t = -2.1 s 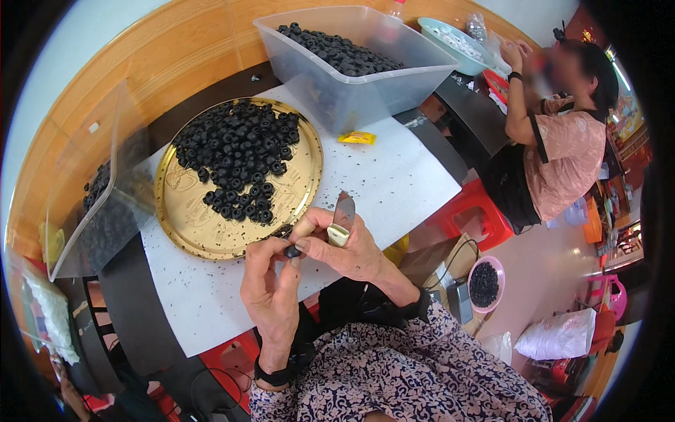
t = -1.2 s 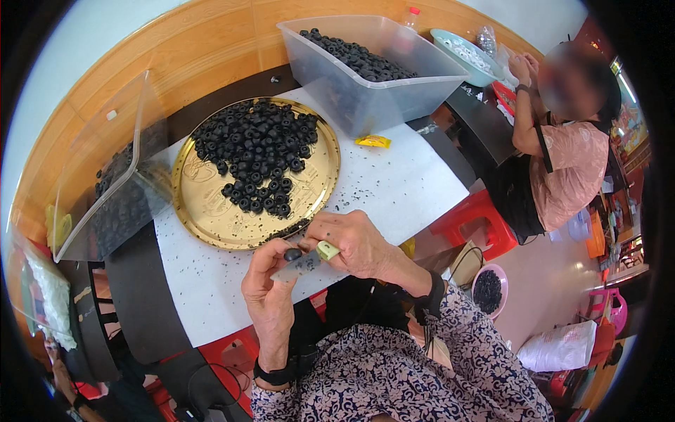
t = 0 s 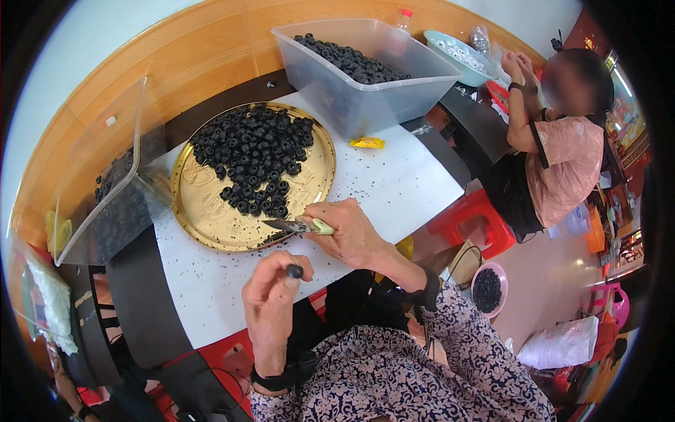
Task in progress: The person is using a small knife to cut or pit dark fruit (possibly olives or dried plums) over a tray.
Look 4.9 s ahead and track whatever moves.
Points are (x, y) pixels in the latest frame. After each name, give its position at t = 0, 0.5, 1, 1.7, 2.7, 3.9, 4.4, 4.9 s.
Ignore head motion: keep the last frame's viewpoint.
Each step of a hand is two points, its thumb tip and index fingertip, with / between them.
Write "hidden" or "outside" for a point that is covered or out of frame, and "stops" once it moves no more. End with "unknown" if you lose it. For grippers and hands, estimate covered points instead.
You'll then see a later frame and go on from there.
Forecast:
small knife with pale green handle: (303, 226) (314, 240) (357, 203) (361, 197) (277, 217) (295, 223) (295, 240) (279, 280)
small black round fruit: (294, 271) (294, 258) (288, 255) hidden hidden hidden hidden hidden
left hand: (295, 278)/(297, 262) (294, 265)/(296, 250) (286, 265)/(288, 248) (109, 192)/(100, 172) (265, 281)/(267, 272) (270, 279)/(266, 262) (266, 279)/(267, 260) (266, 284)/(268, 263)
right hand: (305, 231)/(313, 224) (300, 261)/(314, 255) (321, 211)/(324, 234) (325, 212)/(331, 235) (290, 222)/(294, 207) (276, 260)/(279, 261) (284, 262)/(292, 260) (296, 270)/(288, 258)

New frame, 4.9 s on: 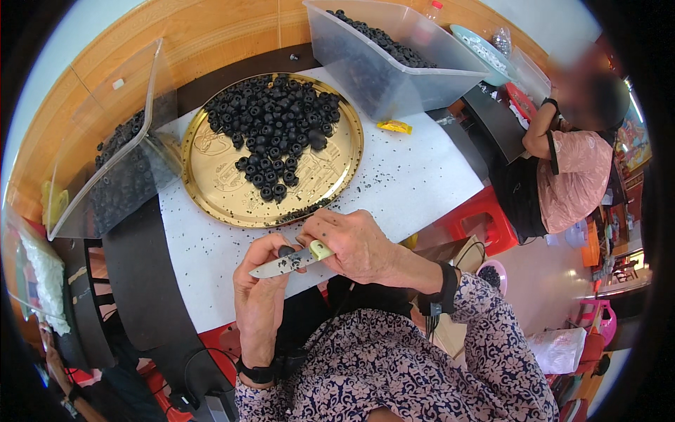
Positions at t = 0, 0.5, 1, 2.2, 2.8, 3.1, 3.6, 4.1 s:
small knife with pale green handle: (296, 261) (295, 260) (317, 233) (300, 272) (320, 256) (314, 265) (405, 166) (412, 177)
small black round fruit: (286, 251) (288, 252) (288, 255) (290, 263) (291, 273) (300, 274) (284, 269) hidden
left hand: (286, 265)/(289, 242) (286, 266)/(291, 247) (285, 266)/(292, 249) (287, 272)/(291, 252) (287, 282)/(297, 268) (293, 278)/(300, 259) (278, 274)/(286, 259) (108, 126)/(103, 105)
right hand: (315, 251)/(308, 238) (311, 250)/(307, 238) (314, 238)/(318, 229) (308, 260)/(311, 247) (308, 266)/(321, 258) (304, 278)/(318, 266) (366, 178)/(361, 197) (377, 178)/(365, 198)

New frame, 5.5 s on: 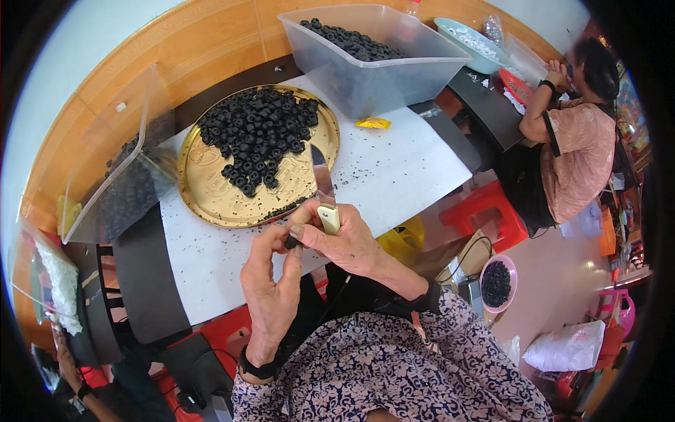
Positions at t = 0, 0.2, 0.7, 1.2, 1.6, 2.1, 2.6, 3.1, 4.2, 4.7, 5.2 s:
small knife with pale green handle: (326, 197) (332, 194) (315, 210) (298, 256) (295, 257) (294, 256) (296, 226) (308, 225) (290, 255) (288, 250) (315, 201)
small black round fruit: (292, 241) (293, 240) (284, 250) (285, 248) (285, 248) (285, 247) (282, 268) (283, 257) (282, 251) (282, 248) (281, 266)
left hand: (293, 250)/(283, 231) (295, 249)/(289, 232) (280, 257)/(289, 244) (280, 255)/(285, 246) (284, 260)/(287, 242) (284, 258)/(288, 239) (284, 277)/(290, 263) (281, 266)/(287, 250) (279, 259)/(282, 245) (275, 256)/(280, 241) (278, 275)/(287, 257)
right hand: (297, 227)/(293, 236) (300, 224)/(299, 235) (299, 234)/(306, 238) (309, 243)/(310, 236) (310, 250)/(308, 236) (313, 251)/(306, 236) (299, 228)/(308, 220) (290, 256)/(299, 261) (310, 254)/(315, 241) (312, 245)/(313, 234) (314, 215)/(319, 217)

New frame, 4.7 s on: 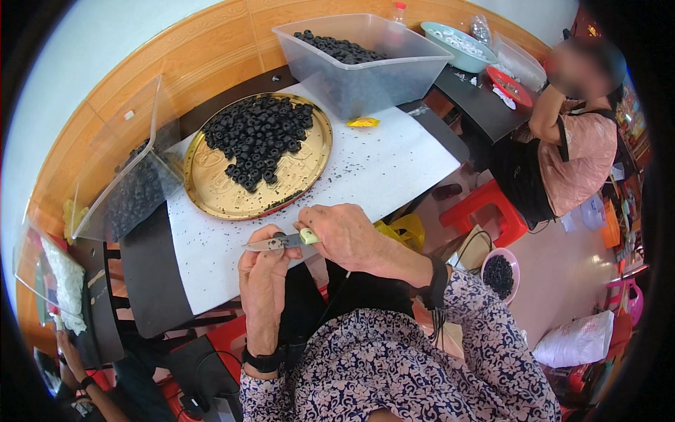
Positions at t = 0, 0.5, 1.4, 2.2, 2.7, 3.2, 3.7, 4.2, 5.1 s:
small knife with pale green handle: (286, 242) (309, 193) (328, 194) (299, 196) (310, 192) (310, 191) (307, 194) (290, 234) (287, 238)
left hand: (273, 243)/(278, 230) (274, 253)/(283, 239) (238, 181)/(239, 172) (279, 238)/(277, 219) (294, 240)/(286, 224) (297, 238)/(292, 224) (287, 240)/(282, 224) (275, 235)/(272, 219) (276, 241)/(279, 226)
right hand: (309, 236)/(309, 225) (308, 205)/(314, 208) (321, 205)/(323, 210) (289, 217)/(292, 229) (294, 217)/(295, 228) (290, 223)/(293, 230) (288, 226)/(290, 230) (302, 227)/(303, 219) (299, 229)/(306, 222)

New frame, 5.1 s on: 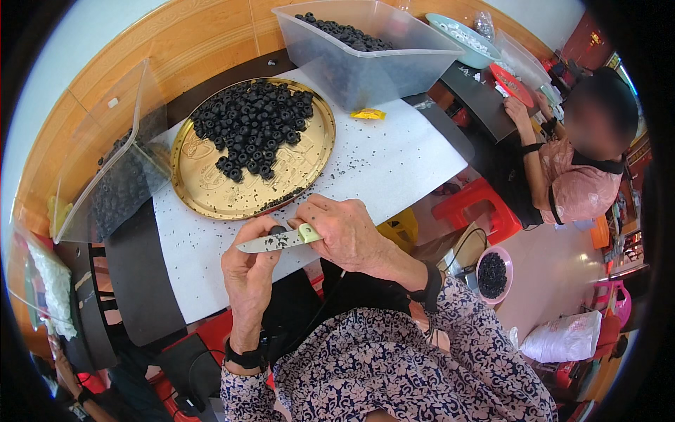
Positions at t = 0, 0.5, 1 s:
small knife with pale green handle: (286, 239) (286, 239) (312, 196)
small black round fruit: (277, 230) (279, 230) (292, 244)
left hand: (275, 245)/(278, 228) (277, 245)/(281, 233) (293, 253)/(296, 243)
right hand: (299, 230)/(307, 223) (302, 237)/(303, 220) (302, 204)/(311, 214)

